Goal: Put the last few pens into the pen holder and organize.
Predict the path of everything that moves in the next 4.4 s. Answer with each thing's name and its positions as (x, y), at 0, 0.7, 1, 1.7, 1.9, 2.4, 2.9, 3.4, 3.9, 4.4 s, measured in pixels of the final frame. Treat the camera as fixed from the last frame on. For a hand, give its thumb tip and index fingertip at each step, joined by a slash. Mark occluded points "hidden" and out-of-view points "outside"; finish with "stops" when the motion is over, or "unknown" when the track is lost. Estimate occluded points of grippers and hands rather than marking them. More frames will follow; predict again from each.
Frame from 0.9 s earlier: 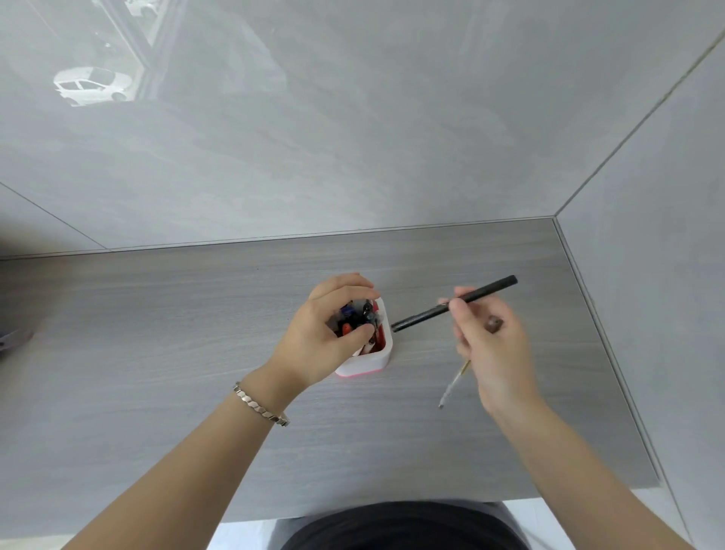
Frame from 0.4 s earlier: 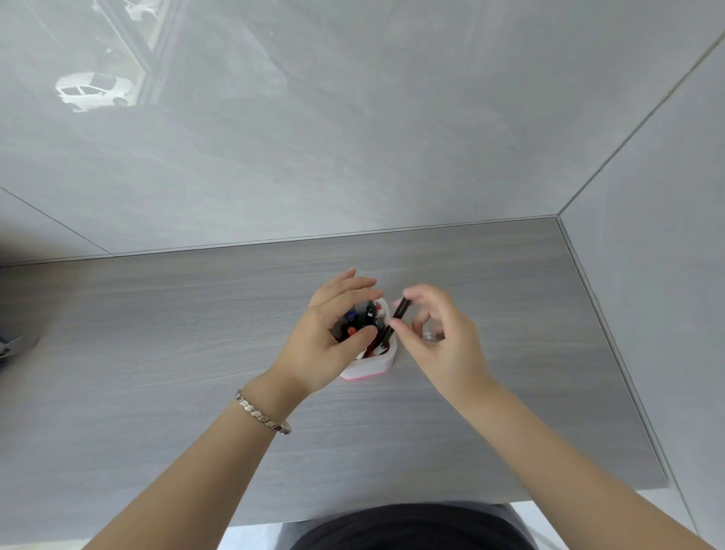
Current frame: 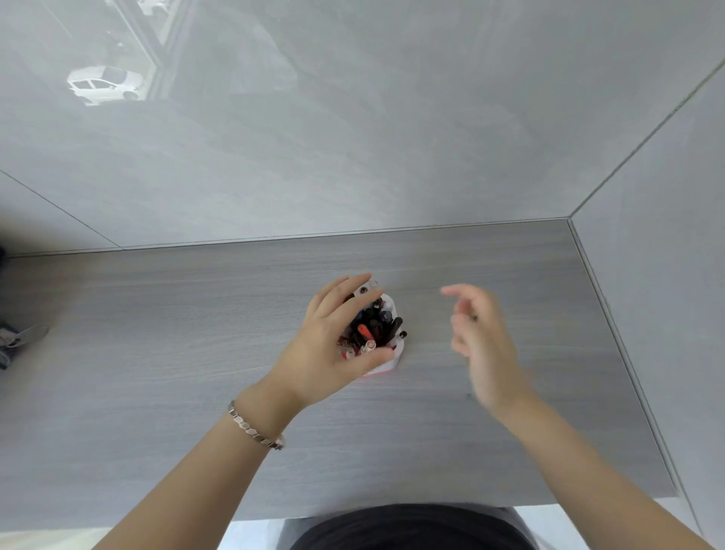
clear pen with yellowish refill: hidden (427, 365) (563, 395) (563, 395) (605, 430) outside (552, 430) (431, 368) (437, 401) (444, 447)
translucent gray pen cap: (442, 328) (446, 310) (472, 308) hidden hidden hidden (541, 341) (545, 321) (501, 322) (463, 358)
left hand: (391, 348)/(387, 289) (372, 350)/(358, 293) (364, 365)/(359, 325) (466, 409)/(477, 405) (454, 400)/(468, 394) (491, 417)/(503, 415) (465, 396)/(489, 366) (410, 360)/(412, 360) (420, 377)/(415, 381) (425, 387)/(452, 402)
right hand: (450, 314)/(433, 297) (446, 282)/(440, 301) (470, 279)/(467, 296) (588, 437)/(608, 421) (597, 402)/(607, 386) (668, 452)/(653, 433) (488, 346)/(497, 339) (548, 296)/(536, 278) (527, 297)/(519, 286) (466, 349)/(466, 328)

